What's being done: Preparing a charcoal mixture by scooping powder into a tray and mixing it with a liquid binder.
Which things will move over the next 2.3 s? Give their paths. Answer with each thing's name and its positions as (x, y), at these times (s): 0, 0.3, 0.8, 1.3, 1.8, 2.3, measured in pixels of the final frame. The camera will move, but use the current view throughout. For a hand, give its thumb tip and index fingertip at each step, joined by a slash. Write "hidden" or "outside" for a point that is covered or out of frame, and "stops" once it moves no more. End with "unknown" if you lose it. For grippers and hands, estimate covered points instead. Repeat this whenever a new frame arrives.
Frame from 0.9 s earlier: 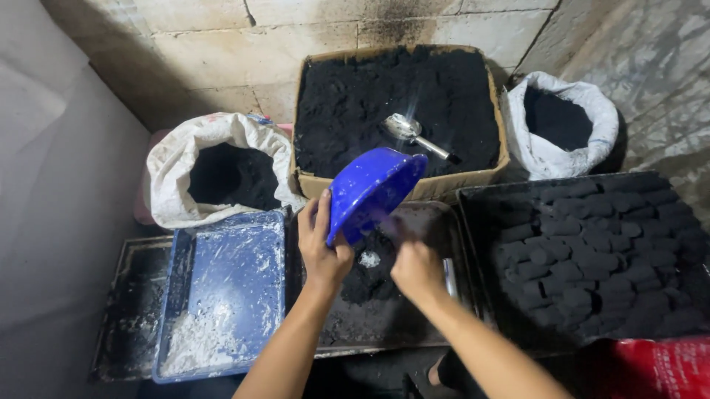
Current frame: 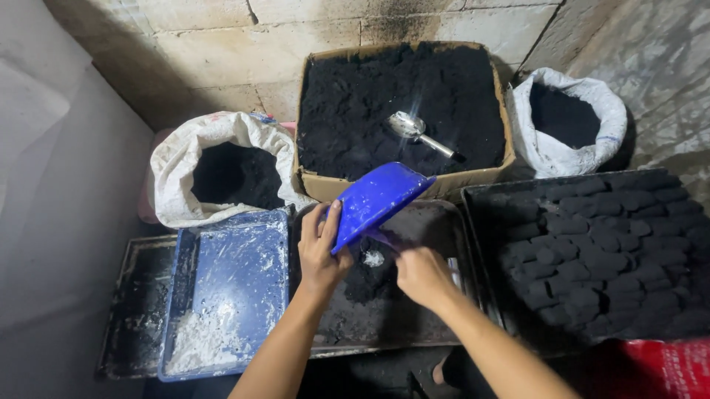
blue plastic bowl: (377, 203) (387, 207) (383, 206) (371, 201) (335, 232) (234, 271)
lilac plastic rice paddle: (390, 242) (415, 234) (429, 227) (394, 248) (410, 256) (274, 293)
left hand: (332, 232)/(337, 200) (342, 232)/(346, 204) (341, 233)/(343, 205) (333, 235)/(322, 203) (294, 249)/(303, 247) (205, 297)/(216, 293)
right hand: (400, 265)/(403, 272) (408, 252)/(404, 233) (421, 246)/(420, 232) (402, 266)/(400, 269) (408, 268)/(407, 272) (271, 308)/(270, 255)

